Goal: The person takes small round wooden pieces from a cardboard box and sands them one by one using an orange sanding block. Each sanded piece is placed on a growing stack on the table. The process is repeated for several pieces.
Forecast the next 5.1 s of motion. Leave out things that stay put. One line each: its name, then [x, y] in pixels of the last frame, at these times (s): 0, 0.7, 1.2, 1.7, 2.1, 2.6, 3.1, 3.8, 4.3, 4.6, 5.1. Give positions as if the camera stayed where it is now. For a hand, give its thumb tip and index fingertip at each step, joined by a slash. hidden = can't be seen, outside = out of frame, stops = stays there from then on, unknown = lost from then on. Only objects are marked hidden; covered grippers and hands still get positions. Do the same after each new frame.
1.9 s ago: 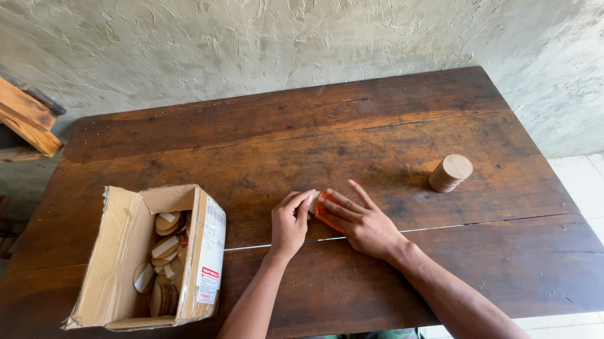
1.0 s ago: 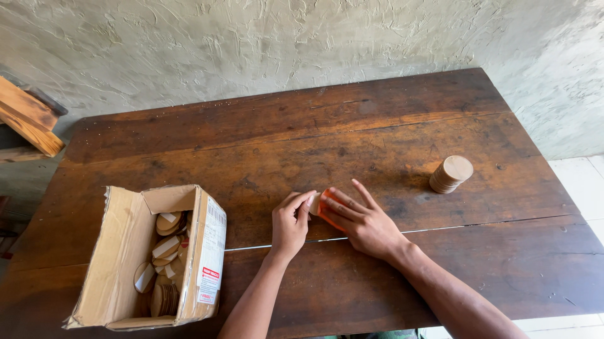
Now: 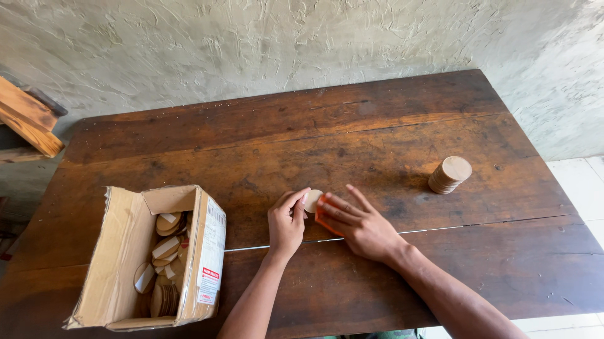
orange sandpaper piece: [327, 215] [326, 216] [325, 216] [327, 213] [323, 221] [328, 213] [332, 208] [329, 210] [338, 201] [331, 221] [339, 227]
round wooden disc: [313, 201] [314, 201] [316, 202] [316, 207] [321, 202] [315, 203] [316, 201] [313, 199] [306, 194] [313, 195] [334, 212]
left hand: [302, 197]/[309, 187] [302, 196]/[309, 187] [308, 199]/[317, 191] [310, 199]/[319, 192] [311, 199]/[318, 192] [307, 197]/[314, 189] [304, 197]/[311, 188] [301, 196]/[307, 186] [293, 194]/[296, 182] [301, 194]/[303, 184] [325, 208]/[322, 189]
right hand: [338, 226]/[319, 217] [334, 225]/[317, 217] [335, 229]/[317, 222] [337, 224]/[320, 216] [332, 231]/[316, 224] [336, 224]/[320, 216] [339, 222]/[322, 210] [339, 226]/[320, 212] [340, 219]/[330, 204] [326, 246]/[330, 213] [331, 225]/[332, 196]

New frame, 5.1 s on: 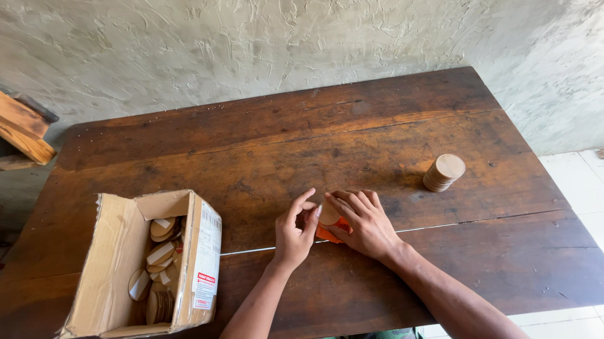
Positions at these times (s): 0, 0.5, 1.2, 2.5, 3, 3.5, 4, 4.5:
round wooden disc: [328, 213] [352, 193] [453, 169] [446, 166] [451, 164] stops
left hand: [319, 209]/[315, 190] [295, 196]/[277, 178] [293, 199]/[279, 180] [295, 198]/[282, 181] [292, 197]/[279, 181] [304, 223]/[294, 197] [149, 287]/[156, 283] [159, 283]/[163, 290]
right hand: [326, 226]/[326, 197] [346, 208]/[355, 175] [439, 175]/[464, 160] [434, 171]/[453, 162] [347, 245]/[347, 209] [323, 250]/[320, 226] [328, 243]/[327, 228] [326, 240]/[326, 229]

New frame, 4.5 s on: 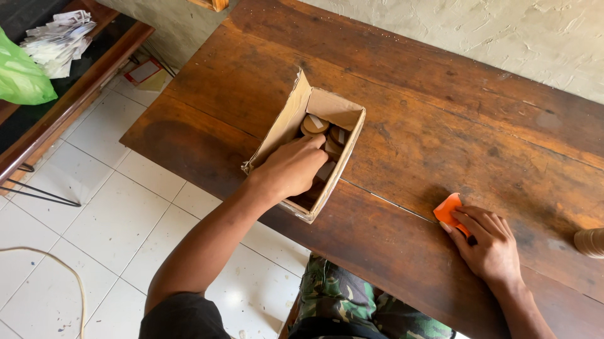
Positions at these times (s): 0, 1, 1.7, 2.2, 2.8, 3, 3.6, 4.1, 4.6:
orange sandpaper piece: [450, 212] [453, 212] [482, 207] [485, 204] [500, 201] [497, 207] [510, 205] [499, 205] [497, 200]
round wooden disc: hidden [344, 135] [475, 217] [465, 199] [469, 195] [470, 197] [472, 190] [464, 189] [465, 189]
left hand: [300, 169]/[303, 178] [336, 137]/[338, 137] [480, 225]/[481, 200] [468, 195]/[467, 188] [464, 191]/[458, 191] [462, 193]/[461, 192] [466, 196]/[461, 200] [456, 195]/[450, 199] [457, 195]/[452, 200]
right hand: [448, 224]/[455, 214] [451, 224]/[458, 214] [484, 219]/[486, 218] [483, 214]/[489, 212] [499, 213]/[501, 198] [502, 217]/[500, 203] [502, 223]/[495, 207] [484, 220]/[479, 207] [489, 218]/[484, 199]

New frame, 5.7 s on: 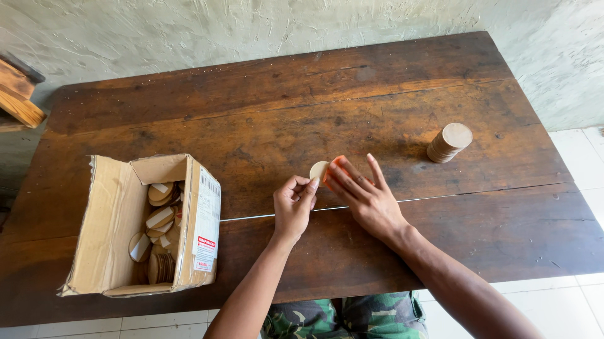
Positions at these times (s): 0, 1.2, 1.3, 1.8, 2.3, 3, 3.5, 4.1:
orange sandpaper piece: [335, 170] [326, 183] [332, 172] [330, 178] stops
left hand: [317, 181]/[317, 186] [316, 180]/[316, 184] [317, 181]/[317, 186] [316, 181]/[316, 185] [314, 181]/[315, 185] [314, 180]/[315, 185] [312, 179]/[315, 184] [306, 177]/[310, 175]
right hand: [343, 189]/[325, 178] [335, 198]/[317, 191] [344, 191]/[325, 179] [342, 195]/[323, 187] [343, 194]/[323, 182] [338, 196]/[321, 184] [343, 192]/[327, 180] [340, 194]/[322, 182]

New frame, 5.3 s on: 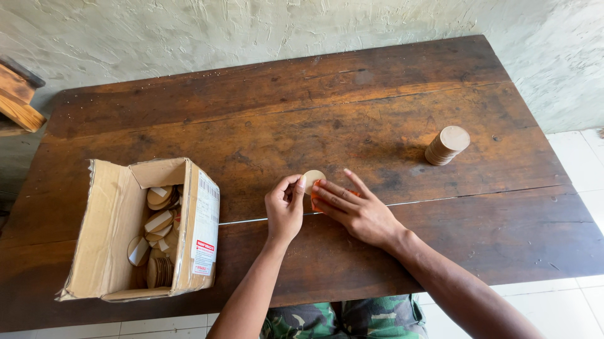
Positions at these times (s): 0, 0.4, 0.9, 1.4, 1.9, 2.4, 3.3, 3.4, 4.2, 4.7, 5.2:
orange sandpaper piece: [321, 196] [328, 186] [325, 189] [322, 192] [324, 190] [323, 190] [323, 199] [325, 191] stops

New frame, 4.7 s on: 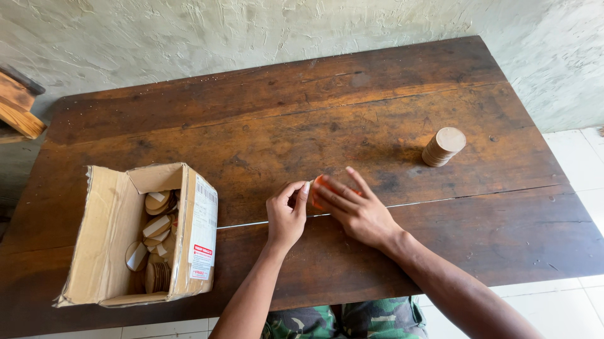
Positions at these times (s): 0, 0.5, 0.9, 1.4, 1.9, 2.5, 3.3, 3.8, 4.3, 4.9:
orange sandpaper piece: [322, 191] [324, 190] [322, 197] [329, 182] [320, 197] [322, 193] [319, 200] [325, 187] [319, 197] [319, 197]
right hand: [327, 207]/[314, 197] [330, 205]/[316, 196] [328, 211]/[312, 202] [335, 198]/[321, 186] [328, 211]/[313, 203] [329, 206]/[315, 197] [330, 212]/[311, 204] [333, 202]/[317, 189] [328, 212]/[313, 206] [329, 212]/[313, 205]

